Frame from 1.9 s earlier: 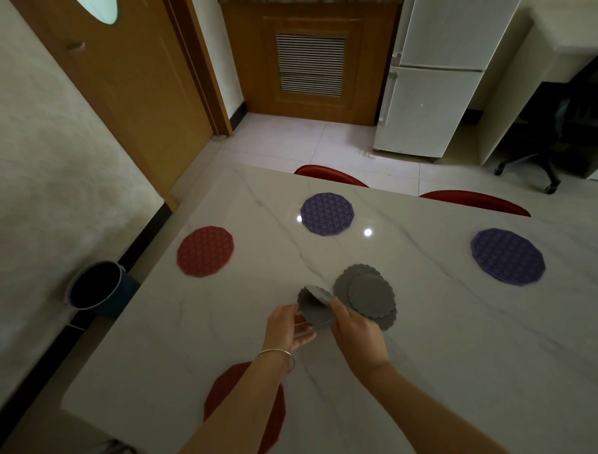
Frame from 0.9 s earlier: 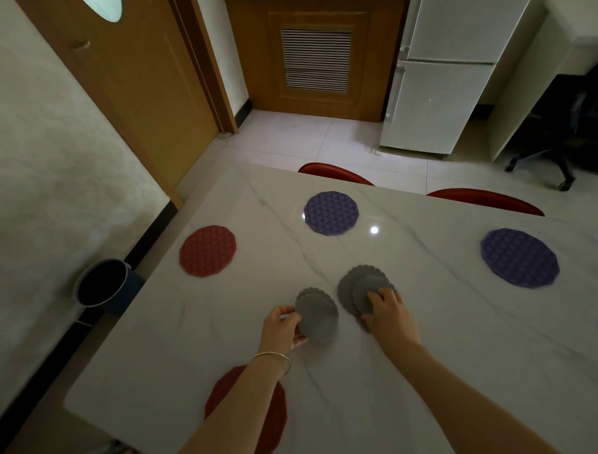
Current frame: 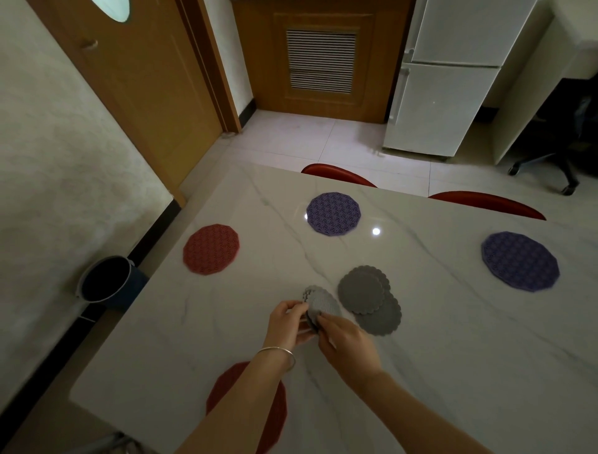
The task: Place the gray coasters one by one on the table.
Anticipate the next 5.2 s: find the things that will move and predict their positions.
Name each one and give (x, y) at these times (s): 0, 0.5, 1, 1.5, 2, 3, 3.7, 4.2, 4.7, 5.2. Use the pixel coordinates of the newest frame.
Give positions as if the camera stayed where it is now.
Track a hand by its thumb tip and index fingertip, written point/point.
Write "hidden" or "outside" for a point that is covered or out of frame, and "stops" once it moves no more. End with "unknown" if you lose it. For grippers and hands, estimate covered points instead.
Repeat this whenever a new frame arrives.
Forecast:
gray scalloped coaster: (368, 282) (368, 282) (368, 282) (368, 282) (368, 282) (368, 282) (360, 268) (332, 303) (346, 318) (339, 350)
gray scalloped coaster: (380, 315) (380, 315) (380, 315) (380, 315) (377, 306) (324, 307) (325, 301) hidden hidden hidden
gray scalloped coaster: (361, 292) (359, 292) (345, 288) (324, 309) (326, 310) hidden hidden hidden hidden hidden
left hand: (307, 307)/(306, 307) (311, 315)/(305, 305) (308, 314)/(304, 305) (313, 318)/(305, 305) (313, 320)/(306, 306) (320, 318)/(312, 301) (315, 318)/(309, 301) (317, 306)/(313, 303) (323, 330)/(324, 316) (314, 341)/(318, 327)
right hand: (323, 341)/(318, 324) (356, 311)/(364, 284) (356, 300)/(352, 297) (356, 314)/(356, 295) (376, 322)/(374, 321) (364, 310)/(355, 288) (374, 289)/(370, 278) (335, 338)/(327, 320) (358, 326)/(356, 299) (362, 340)/(355, 321)

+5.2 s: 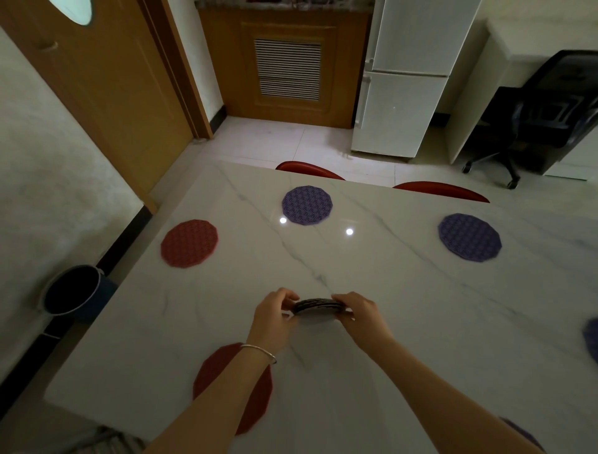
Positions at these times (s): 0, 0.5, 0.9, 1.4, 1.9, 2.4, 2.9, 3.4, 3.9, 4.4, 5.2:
gray scalloped coaster: (318, 306) (321, 312) (340, 319) (320, 362) (298, 388) (282, 403) (282, 402) (317, 397) (306, 414) (309, 406) (309, 406)
gray scalloped coaster: hidden hidden hidden hidden hidden hidden hidden (234, 428) (237, 427) (424, 440) outside
left hand: (296, 316)/(298, 302) (302, 308)/(299, 300) (316, 321)/(319, 307) (305, 367)/(314, 362) (287, 411)/(301, 412) (256, 420)/(267, 404) (242, 423)/(247, 399) (214, 426)/(219, 407) (217, 424)/(219, 401) (399, 436)/(406, 406) outside
right hand: (339, 311)/(332, 296) (337, 307)/(338, 295) (357, 315)/(357, 305) (312, 386)/(324, 351) (299, 424)/(298, 422) (269, 428)/(263, 431) (271, 419)/(261, 421) (305, 436)/(298, 422) (306, 437)/(304, 410) outside/(412, 437) outside

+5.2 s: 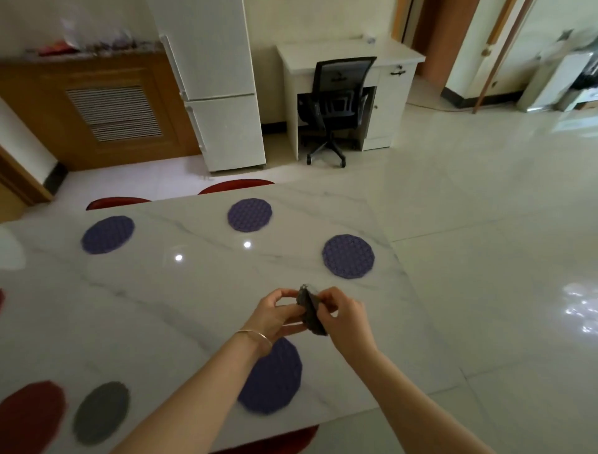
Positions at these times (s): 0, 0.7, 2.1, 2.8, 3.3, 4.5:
gray scalloped coaster: (315, 310) (343, 350) hidden hidden (341, 356) (341, 356)
gray scalloped coaster: hidden (273, 319) (400, 209) (346, 175) (324, 193) (335, 215)
gray scalloped coaster: hidden hidden hidden (349, 181) (332, 195) (341, 197)
left hand: (306, 309)/(303, 297) (258, 324)/(254, 314) (399, 207)/(395, 202) (340, 185)/(334, 185) (327, 211)/(321, 209) (341, 213)/(332, 215)
right hand: (320, 306)/(315, 301) (346, 376)/(340, 367) (422, 205)/(413, 205) (355, 171)/(350, 169) (328, 179)/(323, 184) (335, 184)/(323, 187)

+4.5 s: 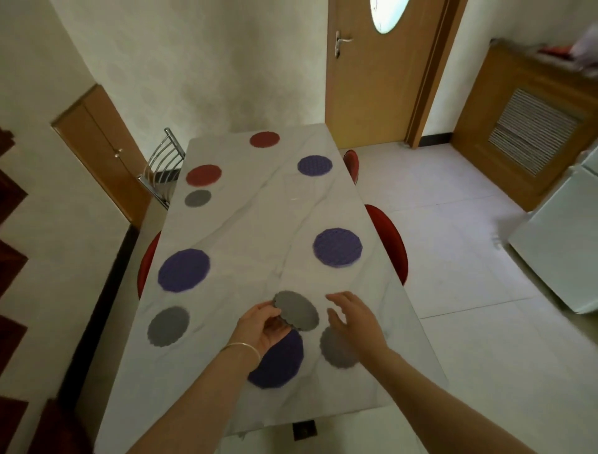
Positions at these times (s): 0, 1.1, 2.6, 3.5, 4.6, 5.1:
gray scalloped coaster: (296, 310) (394, 223) (323, 214) stops
gray scalloped coaster: hidden hidden (338, 204) (328, 180) (298, 96) (310, 121)
gray scalloped coaster: hidden hidden hidden hidden (297, 120) (302, 139)
left hand: (280, 314)/(283, 306) (392, 220)/(387, 216) (332, 230)/(329, 228) (319, 204)/(314, 203) (295, 123)/(293, 121) (305, 143)/(302, 140)
right hand: (327, 308)/(325, 293) (404, 206)/(399, 212) (344, 208)/(342, 206) (329, 177)/(320, 177) (291, 111)/(289, 112) (311, 133)/(305, 137)

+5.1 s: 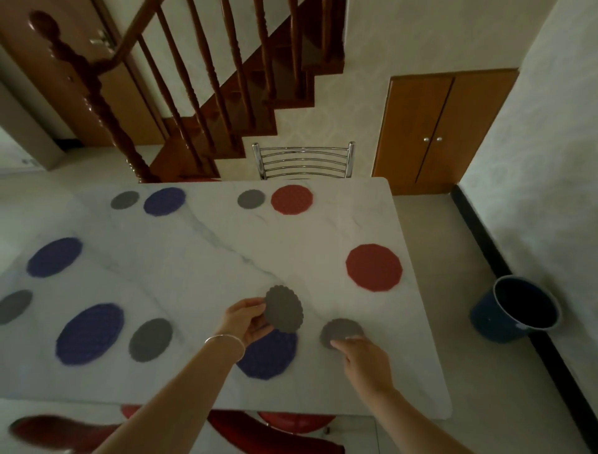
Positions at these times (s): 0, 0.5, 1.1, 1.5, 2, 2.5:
gray scalloped coaster: (283, 309) (283, 316) (338, 234) (380, 198) (370, 203) (369, 209)
left hand: (264, 311)/(265, 305) (265, 317)/(266, 311) (322, 237)/(324, 231) (373, 211)/(369, 198) (370, 209)/(368, 207) (366, 223)/(369, 218)
right hand: (342, 348)/(331, 332) (352, 376)/(334, 357) (345, 257)/(345, 229) (397, 208)/(388, 202) (376, 223)/(373, 214) (383, 247)/(373, 229)

